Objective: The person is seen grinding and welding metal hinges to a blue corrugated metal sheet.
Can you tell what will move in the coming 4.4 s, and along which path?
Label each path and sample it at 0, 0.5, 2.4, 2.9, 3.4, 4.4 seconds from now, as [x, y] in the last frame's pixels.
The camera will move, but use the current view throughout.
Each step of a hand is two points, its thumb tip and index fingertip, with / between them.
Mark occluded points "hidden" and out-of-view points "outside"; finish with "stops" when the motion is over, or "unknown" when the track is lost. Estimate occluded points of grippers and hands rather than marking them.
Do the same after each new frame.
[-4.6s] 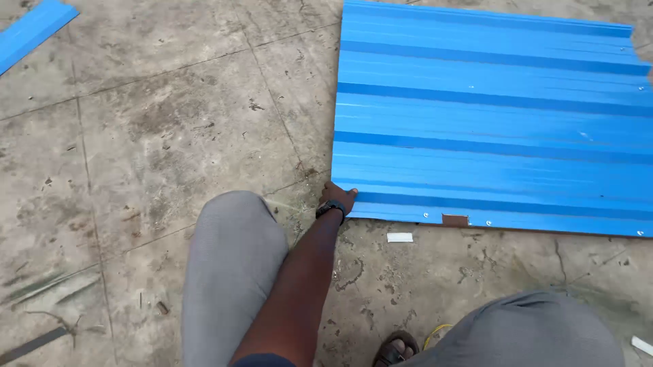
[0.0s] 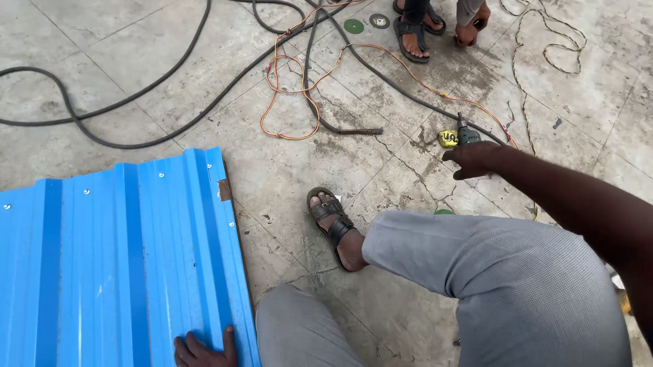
blue corrugated metal sheet: [122, 270] [122, 270] [122, 270] [122, 270] [122, 270] [118, 239]
black welding ground cable with metal bar end: [357, 131] [357, 131] [252, 149] [267, 151] [266, 160] [271, 148]
right hand: [457, 180]/[445, 160] [417, 170]/[417, 143] [270, 148]/[272, 147] [277, 156]/[281, 156] [272, 162]/[277, 165] [281, 154]/[287, 156]

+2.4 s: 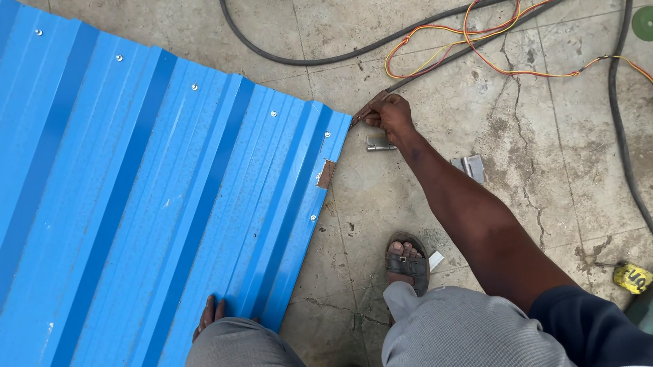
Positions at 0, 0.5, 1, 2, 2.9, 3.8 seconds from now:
blue corrugated metal sheet: [153, 199] [153, 199] [153, 199] [182, 153] [202, 155] [172, 171]
black welding ground cable with metal bar end: [367, 110] [378, 117] [370, 125] [380, 110] stops
right hand: [373, 102]/[375, 102] [374, 114]/[378, 117] [366, 120]/[370, 125] [380, 115]/[386, 120] [385, 116]/[387, 121] [390, 151]/[387, 127]

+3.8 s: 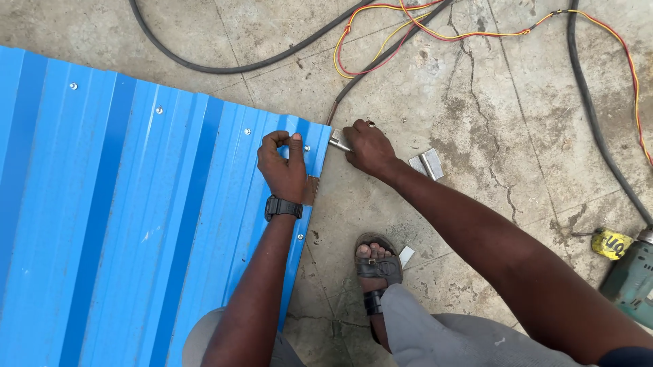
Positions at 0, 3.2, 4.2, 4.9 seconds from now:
steel butt hinge: [341, 144] [351, 129] [309, 137] [288, 144]
left hand: [298, 135]/[288, 135] [351, 141]/[341, 131] [309, 146]/[301, 143] [282, 151]/[286, 152]
right hand: [349, 155]/[341, 130] [623, 129]/[633, 126] [460, 172]/[473, 157] [457, 176]/[468, 141]

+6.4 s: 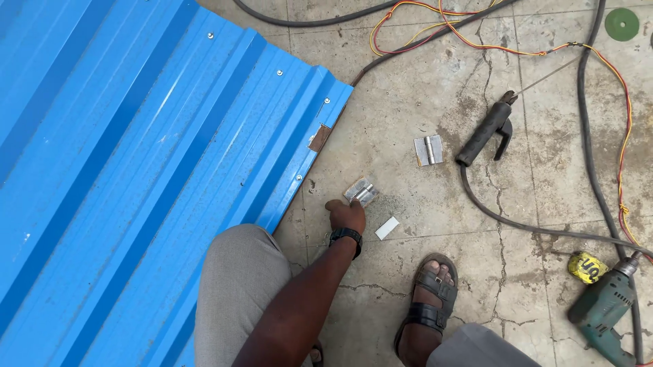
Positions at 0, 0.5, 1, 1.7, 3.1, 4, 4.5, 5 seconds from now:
red angle grinder with green disc: hidden hidden [479, 316] [490, 96] [367, 96] [371, 98] [370, 95] [368, 93]
left hand: [356, 199]/[339, 203] [438, 241]/[417, 227] [452, 297]/[438, 282] [491, 228]/[484, 169] [366, 91]/[387, 97] [370, 91]/[390, 100] [367, 90]/[385, 98] [391, 130]/[376, 116]

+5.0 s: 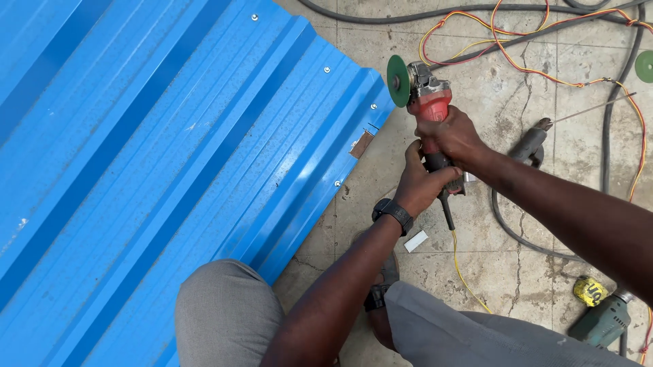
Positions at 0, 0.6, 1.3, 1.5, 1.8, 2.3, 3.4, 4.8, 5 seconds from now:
steel butt hinge: [386, 204] [386, 204] [386, 204] [386, 204] [386, 204] [386, 204] [386, 204] [439, 161] [444, 147]
red angle grinder with green disc: [433, 122] [382, 163] [379, 166] [378, 164] [377, 166] [420, 170] [503, 251] outside hidden
left hand: [450, 161]/[428, 143] [372, 223]/[355, 179] [367, 222]/[353, 177] [363, 222]/[350, 176] [362, 222]/[350, 180] [397, 248]/[390, 187] [528, 330]/[494, 297] [435, 168]/[433, 169] [441, 152]/[441, 152]
right hand: [419, 136]/[426, 129] [363, 169]/[365, 172] [363, 168]/[363, 170] [362, 167]/[361, 169] [360, 167]/[359, 169] [408, 175]/[408, 176] [507, 252]/[507, 247] outside/[565, 359] [549, 339]/[558, 327]

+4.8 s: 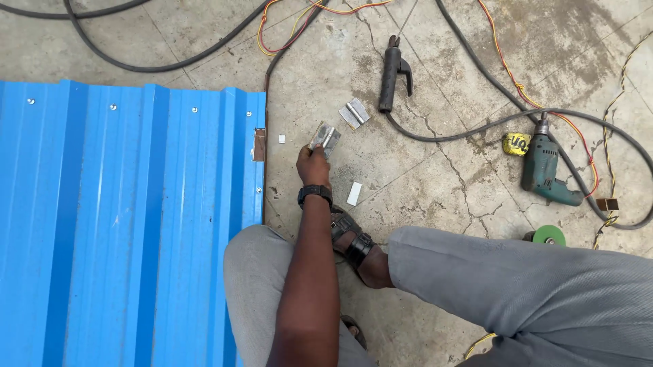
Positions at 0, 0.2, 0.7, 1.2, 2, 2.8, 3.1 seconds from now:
steel butt hinge: [324, 139] [300, 134] [219, 156] [255, 184] [303, 162] stops
black welding electrode holder: [391, 76] [391, 76] [391, 76] [420, 104] [419, 92] [403, 67] [373, 55]
left hand: [321, 146]/[321, 148] [294, 138]/[296, 137] [204, 165]/[205, 160] [251, 188]/[249, 192] [300, 170]/[306, 171] stops
right hand: [525, 235]/[533, 220] [509, 214]/[512, 199] [459, 139]/[450, 120] [416, 104]/[420, 103] [409, 109]/[426, 88] [402, 86]/[403, 66] [382, 71]/[368, 41]

